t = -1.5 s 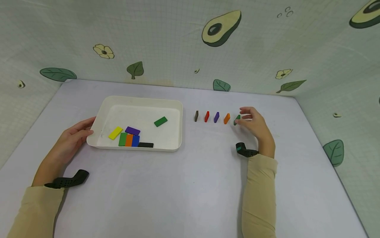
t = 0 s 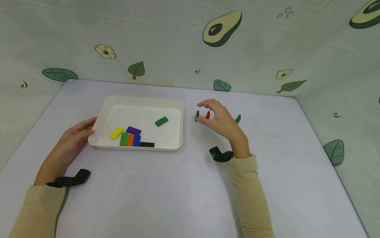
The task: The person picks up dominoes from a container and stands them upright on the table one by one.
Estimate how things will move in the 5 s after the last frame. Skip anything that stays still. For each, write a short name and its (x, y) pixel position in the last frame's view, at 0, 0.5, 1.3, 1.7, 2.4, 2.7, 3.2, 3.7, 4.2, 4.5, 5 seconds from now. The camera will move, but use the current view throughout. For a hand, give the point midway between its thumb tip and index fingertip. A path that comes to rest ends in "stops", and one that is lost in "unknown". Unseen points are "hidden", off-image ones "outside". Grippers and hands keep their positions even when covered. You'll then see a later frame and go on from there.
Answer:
right hand: (199, 112) (181, 119) (151, 137) (142, 139) stops

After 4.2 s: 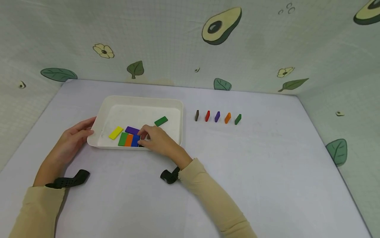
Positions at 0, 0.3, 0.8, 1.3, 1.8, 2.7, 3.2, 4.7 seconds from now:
blue domino: (135, 141) (136, 141) (136, 141) (138, 142) (138, 141) (146, 134) (157, 126) (207, 105)
right hand: (136, 140) (137, 140) (139, 140) (138, 139) (139, 140) (148, 134) (159, 126) (214, 102)

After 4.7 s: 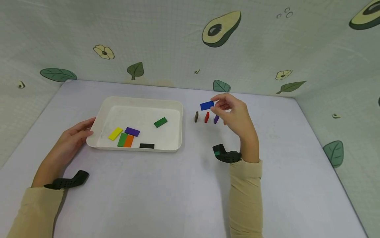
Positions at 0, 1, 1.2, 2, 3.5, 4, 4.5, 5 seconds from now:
blue domino: (207, 106) (244, 107) (248, 109) (250, 117) (248, 121) stops
right hand: (214, 104) (251, 105) (255, 107) (256, 114) (255, 118) stops

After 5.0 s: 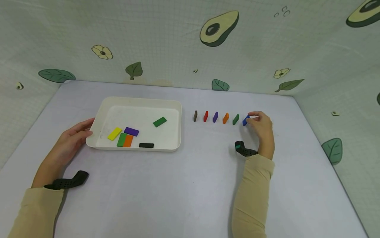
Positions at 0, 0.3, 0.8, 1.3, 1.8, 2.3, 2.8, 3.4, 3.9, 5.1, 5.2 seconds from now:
right hand: (252, 117) (254, 114) (253, 107) (238, 102) (221, 103) (205, 106) (192, 110) (174, 117) (166, 120) (160, 126) (160, 126)

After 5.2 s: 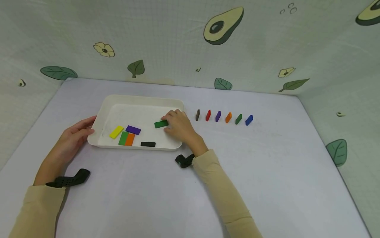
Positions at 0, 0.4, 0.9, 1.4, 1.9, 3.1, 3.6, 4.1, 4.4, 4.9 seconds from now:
dark green domino: (161, 124) (161, 126) (161, 126) (160, 127) (161, 126) (174, 119) (183, 118) (191, 119) (196, 123) (200, 126)
right hand: (162, 125) (163, 126) (163, 127) (164, 128) (164, 127) (175, 118) (184, 116) (191, 117) (196, 120) (200, 124)

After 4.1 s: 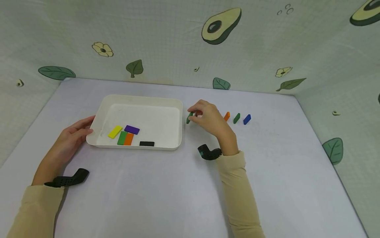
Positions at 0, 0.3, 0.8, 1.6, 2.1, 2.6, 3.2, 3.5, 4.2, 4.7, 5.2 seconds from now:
dark green domino: (189, 118) (195, 122) (199, 125) (197, 126) stops
right hand: (190, 116) (195, 119) (199, 123) (197, 123) (197, 124) (197, 125) (197, 125) (197, 125) (196, 122) (188, 119) (172, 126)

